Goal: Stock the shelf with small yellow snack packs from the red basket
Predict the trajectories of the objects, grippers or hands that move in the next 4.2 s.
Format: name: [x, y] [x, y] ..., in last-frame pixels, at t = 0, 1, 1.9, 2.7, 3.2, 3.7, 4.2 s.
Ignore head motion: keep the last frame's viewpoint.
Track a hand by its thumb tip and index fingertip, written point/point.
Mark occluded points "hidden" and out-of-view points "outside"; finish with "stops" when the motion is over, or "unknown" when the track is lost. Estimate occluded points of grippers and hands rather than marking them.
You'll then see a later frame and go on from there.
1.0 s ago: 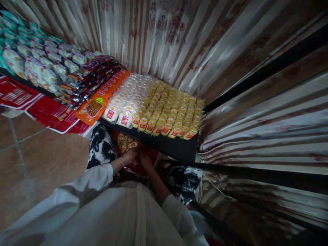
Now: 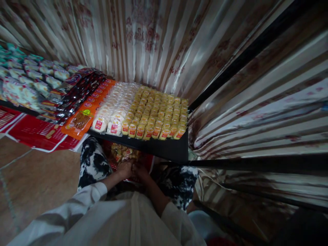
small yellow snack pack: hidden [152, 162] [176, 146] [173, 138] stops
left hand: [132, 172]/[135, 162] [147, 164]/[150, 157] [165, 157]/[167, 159] [167, 149]/[173, 142] [167, 150]/[173, 141] [166, 149]/[172, 140] [173, 160]/[175, 159]

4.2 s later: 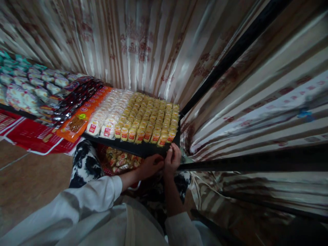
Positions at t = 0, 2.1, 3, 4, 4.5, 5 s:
small yellow snack pack: hidden [125, 160] [137, 158] [171, 144] [170, 143] [170, 141]
right hand: [171, 150]/[170, 144] [129, 159]/[129, 160] [149, 155]/[142, 160] [173, 148]/[176, 141] [173, 146]/[176, 140] [170, 144]/[172, 139]

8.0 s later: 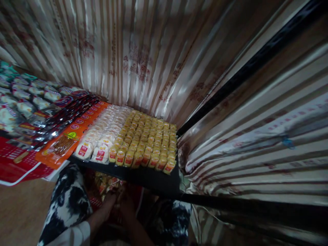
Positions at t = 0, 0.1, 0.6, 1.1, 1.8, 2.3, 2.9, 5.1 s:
small yellow snack pack: hidden hidden [122, 195] [136, 190] [144, 182] [154, 176] [158, 159] [182, 133]
left hand: [121, 194]/[122, 192] [117, 196]/[119, 193] [120, 201]/[120, 195] [138, 191]/[138, 177] [137, 184]/[139, 173] [150, 182]/[145, 173] [160, 165]/[162, 148] [181, 135]/[183, 135]
right hand: [116, 196]/[115, 191] [117, 193]/[117, 187] [124, 198]/[123, 191] [138, 193]/[136, 182] [151, 186]/[147, 178] [158, 178]/[165, 163] [186, 164]/[183, 156] [177, 144]/[176, 141]

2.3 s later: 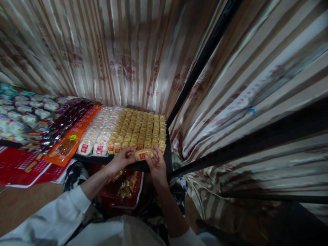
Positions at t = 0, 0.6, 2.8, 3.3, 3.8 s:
small yellow snack pack: [145, 154] [147, 141] [171, 121] [171, 121] hidden
left hand: [140, 158]/[137, 154] [148, 145]/[149, 133] [169, 122]/[171, 123] stops
right hand: [147, 155]/[154, 144] [170, 142]/[169, 137] [165, 130]/[166, 128] [165, 130]/[167, 128] [166, 132]/[166, 131]

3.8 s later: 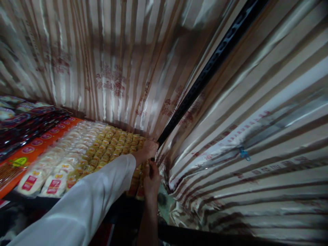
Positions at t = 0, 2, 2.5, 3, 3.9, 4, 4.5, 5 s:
small yellow snack pack: hidden hidden [81, 238] outside [153, 157] [155, 156] [159, 152] hidden

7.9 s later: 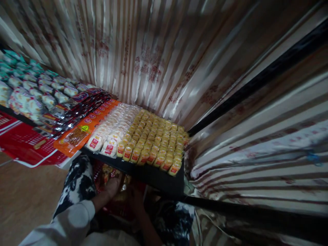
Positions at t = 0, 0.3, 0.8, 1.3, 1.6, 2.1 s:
small yellow snack pack: hidden [125, 190] [140, 185] [162, 176] [166, 173] [179, 165]
left hand: [121, 183]/[122, 176] [127, 181]/[128, 179] [138, 172]/[140, 170] [158, 167]/[161, 164] [159, 164]/[161, 164] [178, 172]/[180, 160]
right hand: [129, 188]/[125, 186] [131, 187]/[128, 183] [140, 195]/[145, 180] [172, 181]/[163, 174] [174, 177]/[171, 170] [180, 170]/[181, 162]

